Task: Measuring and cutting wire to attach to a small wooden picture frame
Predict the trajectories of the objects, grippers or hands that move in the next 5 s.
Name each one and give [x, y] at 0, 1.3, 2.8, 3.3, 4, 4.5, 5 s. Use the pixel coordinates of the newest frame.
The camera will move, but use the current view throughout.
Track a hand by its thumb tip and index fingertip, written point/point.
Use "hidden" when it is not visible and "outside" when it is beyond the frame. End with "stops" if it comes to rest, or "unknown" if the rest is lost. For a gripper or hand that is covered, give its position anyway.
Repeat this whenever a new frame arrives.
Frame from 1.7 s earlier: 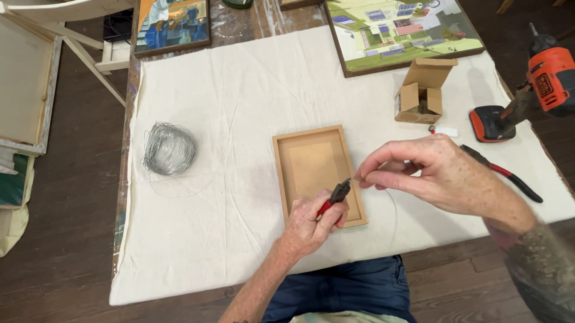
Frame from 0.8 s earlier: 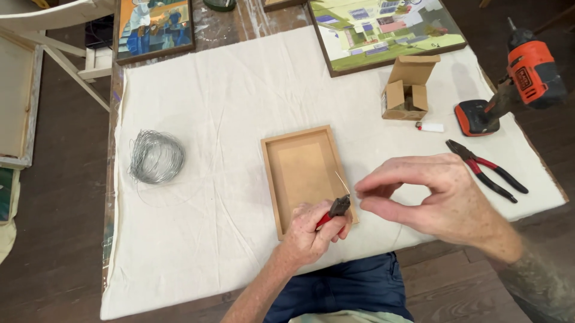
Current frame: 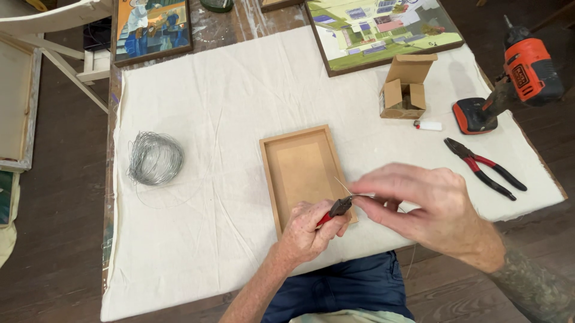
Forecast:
cut length of thin silver wire: [368, 198] [360, 192] [357, 186] [361, 183] [369, 187] [366, 189] [364, 184]
right hand: [359, 204]/[354, 187] [364, 193]/[360, 193] [359, 194]/[358, 185] [366, 190]/[367, 176] [361, 208]/[364, 193] [366, 178]/[370, 199] [369, 191]/[367, 177]

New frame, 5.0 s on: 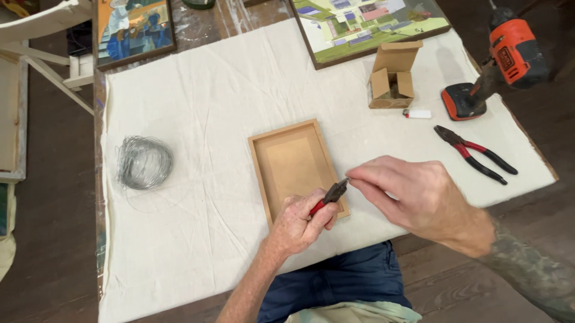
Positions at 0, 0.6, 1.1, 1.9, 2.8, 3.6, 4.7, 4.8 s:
small red-handled pliers: [328, 197] [327, 198] [328, 197] [344, 197] [352, 199] [344, 177] [343, 183] [343, 182]
cut length of thin silver wire: [350, 178] [349, 180] [351, 178] [430, 192] [327, 184] [327, 132] [322, 114] [320, 115]
left hand: [333, 206]/[332, 215] [330, 206]/[329, 220] [332, 205]/[330, 217] [335, 200]/[349, 222] [328, 179]/[332, 171] [334, 167]/[326, 152] [332, 180]/[328, 161] [332, 180]/[327, 159]
right hand: [354, 185]/[351, 171] [354, 189]/[351, 175] [353, 184]/[353, 167] [330, 213]/[309, 191] [339, 207]/[345, 219] [335, 180]/[339, 180] [342, 189]/[345, 188] [336, 189]/[342, 186]

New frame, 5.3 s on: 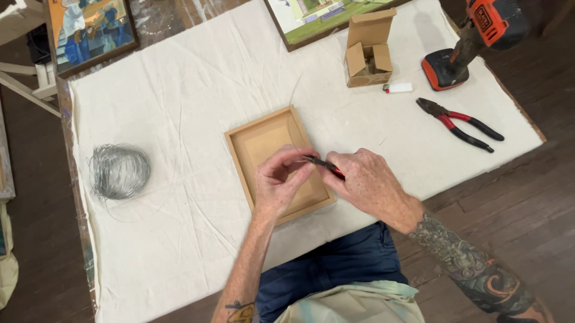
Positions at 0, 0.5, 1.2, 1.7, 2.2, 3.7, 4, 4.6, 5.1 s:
small red-handled pliers: [331, 168] [352, 164] [378, 164] [438, 159] [523, 138] [455, 139] [463, 120] [432, 138] [432, 138]
large red and black pliers: [454, 120] [454, 120] [454, 120] [454, 120] [454, 120] [454, 120] [454, 120] [449, 115] [430, 146]
cut length of thin silver wire: [291, 117] [290, 131] [316, 132] [360, 173] [393, 154] [361, 109] [386, 102] [385, 134] [479, 172]
left hand: [317, 165]/[312, 148] [310, 154]/[312, 143] [338, 175]/[335, 165] [355, 175]/[353, 171] [391, 161]/[391, 159] [348, 154]/[350, 148] [339, 154]/[344, 146] [352, 156]/[356, 147] [383, 167]/[382, 165]
right hand: [321, 168]/[333, 173] [331, 175]/[328, 164] [340, 167]/[340, 167] [361, 179]/[364, 168] [394, 167]/[395, 163] [397, 159]/[405, 161] [417, 138]/[420, 143] [445, 124]/[459, 112] [394, 164]/[407, 145]

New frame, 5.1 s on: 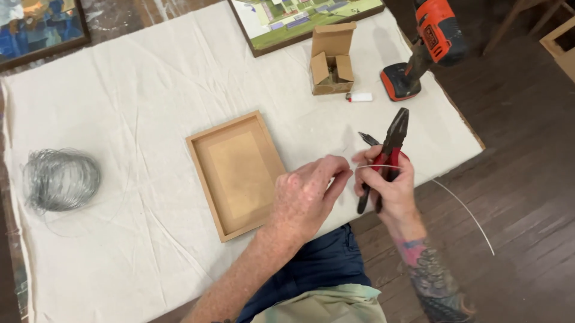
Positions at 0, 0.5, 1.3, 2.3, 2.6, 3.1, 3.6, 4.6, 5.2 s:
large red and black pliers: [388, 154] [388, 155] [357, 171] [341, 147] [341, 149] [340, 151] [342, 158] [340, 160] [340, 163]
cut length of thin silver wire: [429, 179] [401, 160] [427, 208] [437, 222] [439, 222] [433, 225] [434, 225] [430, 229] [428, 224]
left hand: [344, 174]/[343, 173] [330, 174]/[333, 175] [330, 164]/[328, 167] [330, 186]/[334, 192] [331, 191]/[334, 195] [333, 187]/[328, 198] [343, 191]/[337, 195] [343, 196]/[333, 202] [336, 193]/[332, 196]
right hand: [356, 171]/[368, 153] [354, 163]/[364, 156] [332, 176]/[314, 189] [338, 127]/[329, 119] [336, 128]/[329, 121] [333, 133]/[327, 126] [318, 126]/[329, 141] [320, 138]/[327, 143] [322, 137]/[327, 146]

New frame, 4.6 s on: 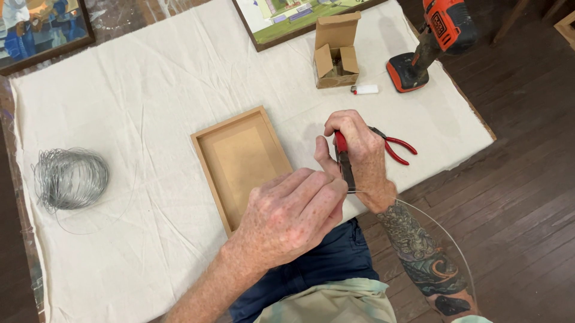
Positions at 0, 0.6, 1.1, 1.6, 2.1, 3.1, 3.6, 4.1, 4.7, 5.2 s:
large red and black pliers: [342, 154] [342, 157] [339, 158] [342, 157] [341, 156] [432, 120] stops
cut length of thin silver wire: [435, 223] [433, 218] [439, 218] [432, 218] [414, 172] [283, 191] [227, 206] [248, 196] [253, 198] [256, 198]
left hand: [345, 191]/[334, 197] [337, 188]/[334, 191] [338, 187]/[337, 194] [340, 188]/[339, 192] [342, 168]/[342, 171] [223, 207]/[225, 211] [192, 223]/[191, 221] [215, 235]/[208, 223] [224, 238]/[214, 221] [225, 236]/[214, 221]
right hand: [321, 132]/[329, 137] [324, 131]/[328, 140] [324, 133]/[320, 132] [324, 129]/[328, 136] [330, 151]/[328, 143] [327, 159]/[310, 156] [248, 209]/[238, 204] [245, 200]/[249, 206] stops

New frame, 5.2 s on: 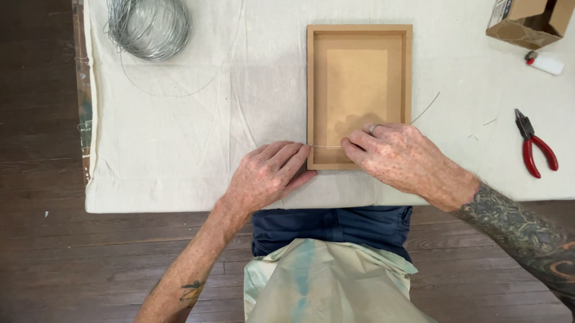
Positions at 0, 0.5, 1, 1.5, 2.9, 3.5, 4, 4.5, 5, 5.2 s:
small red-handled pliers: [531, 142] [531, 142] [531, 142] [531, 142] [531, 142] [531, 142] [531, 142] [531, 142] [536, 142] outside
cut length of thin silver wire: [370, 144] [369, 143] [371, 141] [392, 145] [378, 153] [438, 99] [457, 100] [456, 101] [490, 87] [489, 91]
left hand: [313, 169]/[310, 148] [312, 168]/[313, 149] [314, 168]/[311, 145] [319, 168]/[312, 146] [315, 174]/[312, 152] [353, 187]/[353, 164] [410, 134]/[416, 112] [429, 139]/[435, 123] [435, 137]/[442, 117] [442, 137]/[446, 109]
right hand: [353, 145]/[356, 153] [353, 146]/[357, 152] [355, 146]/[355, 149] [415, 147]/[411, 144] [404, 154]/[416, 150] [443, 76]/[452, 79] [449, 146]/[453, 139] [476, 160]/[487, 151] [548, 155]/[565, 146] outside

